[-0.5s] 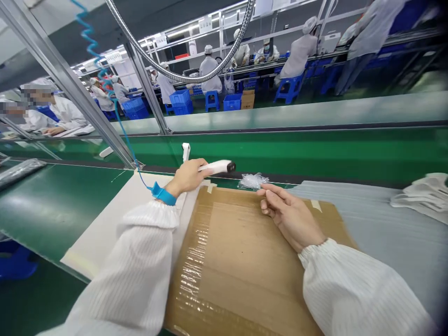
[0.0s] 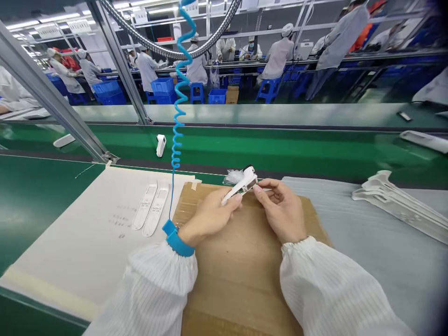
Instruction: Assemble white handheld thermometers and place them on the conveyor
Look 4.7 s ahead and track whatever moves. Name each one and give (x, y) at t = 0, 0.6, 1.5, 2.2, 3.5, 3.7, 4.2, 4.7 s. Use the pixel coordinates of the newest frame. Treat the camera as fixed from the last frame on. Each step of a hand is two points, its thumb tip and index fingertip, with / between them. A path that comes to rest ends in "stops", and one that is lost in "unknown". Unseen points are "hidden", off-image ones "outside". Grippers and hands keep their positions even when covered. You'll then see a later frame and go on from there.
white handheld thermometer: (240, 186) (215, 175) (228, 180) (225, 171) (213, 200) (230, 198) (239, 196) (190, 149)
white plastic thermometer cover: hidden hidden (370, 183) (246, 190) (214, 201) (230, 199) (237, 200) hidden
left hand: (243, 197)/(242, 206) (218, 177)/(222, 192) (233, 187)/(234, 184) (225, 178)/(230, 179) (252, 200)/(253, 190) (255, 201)/(249, 186) (240, 203)/(240, 189) (193, 153)/(189, 146)
right hand: (254, 185)/(257, 186) (254, 177)/(254, 181) (327, 185)/(340, 183) (252, 189)/(253, 173) (241, 191)/(234, 190) (242, 189)/(236, 188) (254, 181)/(240, 184) (269, 177)/(254, 177)

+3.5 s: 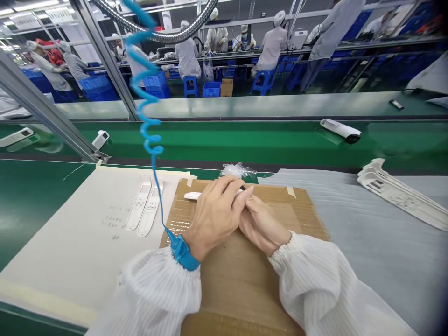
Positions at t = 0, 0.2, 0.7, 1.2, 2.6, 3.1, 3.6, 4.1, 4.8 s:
white handheld thermometer: (210, 195) (227, 192) (237, 190) (185, 144) (148, 144) stops
white handheld thermometer: (341, 130) (341, 130) (341, 130) (341, 130) (341, 130) (341, 130) (341, 130) (341, 130) (217, 129)
white plastic thermometer cover: (210, 197) (227, 194) (234, 195) hidden hidden hidden hidden hidden hidden
stack of white plastic covers: (400, 192) (400, 192) (400, 192) (400, 192) (400, 192) (400, 192) (393, 187) (398, 205) hidden
left hand: (249, 194)/(249, 184) (252, 196)/(246, 181) (237, 198)/(236, 183) (188, 148)/(184, 141) (232, 167)/(229, 165) (221, 180)/(218, 173) (216, 182)/(216, 173) stops
right hand: (237, 186)/(231, 185) (238, 184)/(232, 183) (250, 175)/(236, 179) (266, 170)/(250, 171) (274, 165)/(266, 171) (291, 169)/(291, 164) (380, 187)/(389, 187) (341, 175)/(343, 162) (240, 132)/(240, 136)

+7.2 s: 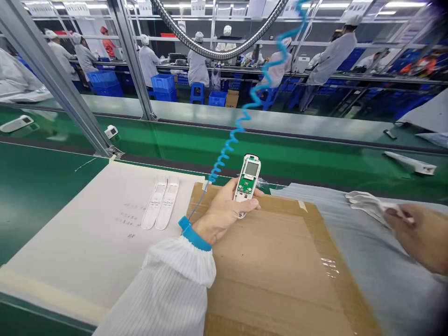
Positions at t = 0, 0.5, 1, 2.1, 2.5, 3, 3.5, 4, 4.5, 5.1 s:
white handheld thermometer: (246, 183) (238, 183) (217, 174) (267, 189) (267, 188) (281, 208) (279, 208) (275, 201) (288, 212) (261, 197)
white plastic thermometer cover: hidden (261, 184) (234, 170) (265, 196) (266, 196) (280, 211) (277, 212) (272, 206) (286, 216) (259, 200)
left hand: (264, 200)/(255, 188) (255, 191)/(244, 188) (232, 176)/(225, 182) (262, 202)/(261, 189) (266, 200)/(264, 189) (284, 225)/(270, 207) (285, 228)/(259, 214) (271, 210)/(240, 208) (294, 242)/(267, 220) (277, 206)/(263, 185)

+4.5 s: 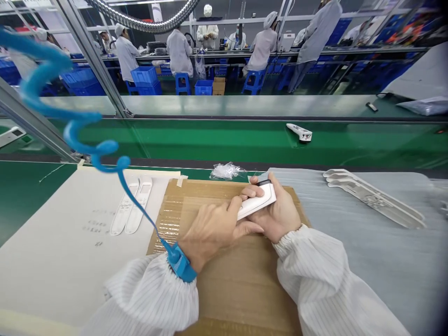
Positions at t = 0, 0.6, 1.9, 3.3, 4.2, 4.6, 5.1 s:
white handheld thermometer: (255, 201) (223, 188) (246, 191) (241, 196) (242, 213) (243, 208) (233, 208)
white plastic thermometer cover: (256, 204) (225, 191) (247, 193) (243, 198) (260, 217) (260, 212) (245, 210)
left hand: (263, 230)/(240, 210) (242, 196)/(230, 175) (239, 200)/(239, 195) (245, 205)/(240, 200) (257, 231)/(251, 216) (259, 226)/(251, 208) (242, 206)/(242, 211)
right hand: (268, 174)/(262, 182) (241, 177)/(230, 178) (258, 174)/(249, 174) (265, 166)/(246, 173) (266, 169)/(276, 190) (268, 168)/(271, 186) (260, 167)/(256, 183)

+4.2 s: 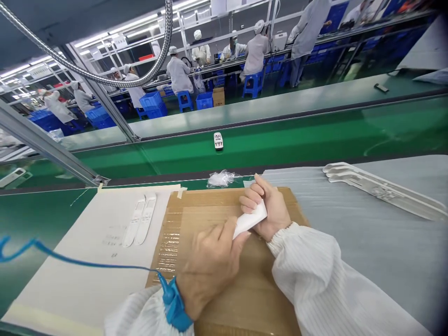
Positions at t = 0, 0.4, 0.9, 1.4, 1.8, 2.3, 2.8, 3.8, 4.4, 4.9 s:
white handheld thermometer: (249, 219) (247, 214) (229, 215) (140, 188) (89, 173) stops
white handheld thermometer: (218, 141) (218, 141) (218, 141) (218, 141) (194, 141) (172, 196) (209, 206) (191, 195) (187, 195) (186, 185)
white plastic thermometer cover: (250, 221) (249, 216) (235, 216) hidden hidden hidden hidden hidden hidden hidden
white plastic thermometer cover: hidden hidden hidden hidden hidden hidden hidden (367, 177) (218, 192) (215, 194)
left hand: (245, 235)/(241, 221) (247, 230)/(242, 213) (230, 212)/(233, 217) (177, 145)/(173, 146) (200, 151)/(198, 148) (194, 171)/(193, 174) (221, 220)/(227, 206) (214, 201)/(215, 189) (216, 195)/(212, 193) (206, 188)/(210, 183)
right hand: (254, 174)/(263, 194) (255, 173)/(256, 190) (245, 174)/(244, 189) (237, 178)/(235, 184) (238, 179)/(236, 186) (233, 182)/(235, 186) (220, 200)/(222, 206) (365, 187)/(374, 188) (213, 183)/(222, 167) (220, 186)/(218, 179)

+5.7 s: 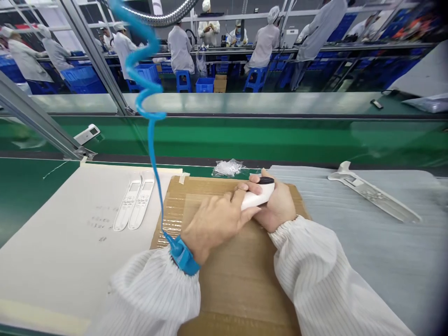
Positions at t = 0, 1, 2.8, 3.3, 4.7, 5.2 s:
white handheld thermometer: (255, 196) (240, 179) (188, 128) stops
white plastic thermometer cover: (256, 200) (242, 183) hidden hidden hidden hidden
white plastic thermometer cover: (141, 203) (141, 203) (308, 166) (343, 196) stops
left hand: (256, 207)/(244, 193) (235, 191)/(236, 176) (288, 141)/(282, 151) (286, 149)/(280, 144) unknown
right hand: (267, 159)/(258, 178) (262, 158)/(253, 165) (243, 161)/(237, 168) (247, 162)/(240, 166) (245, 172)/(245, 170) (246, 172)/(243, 170)

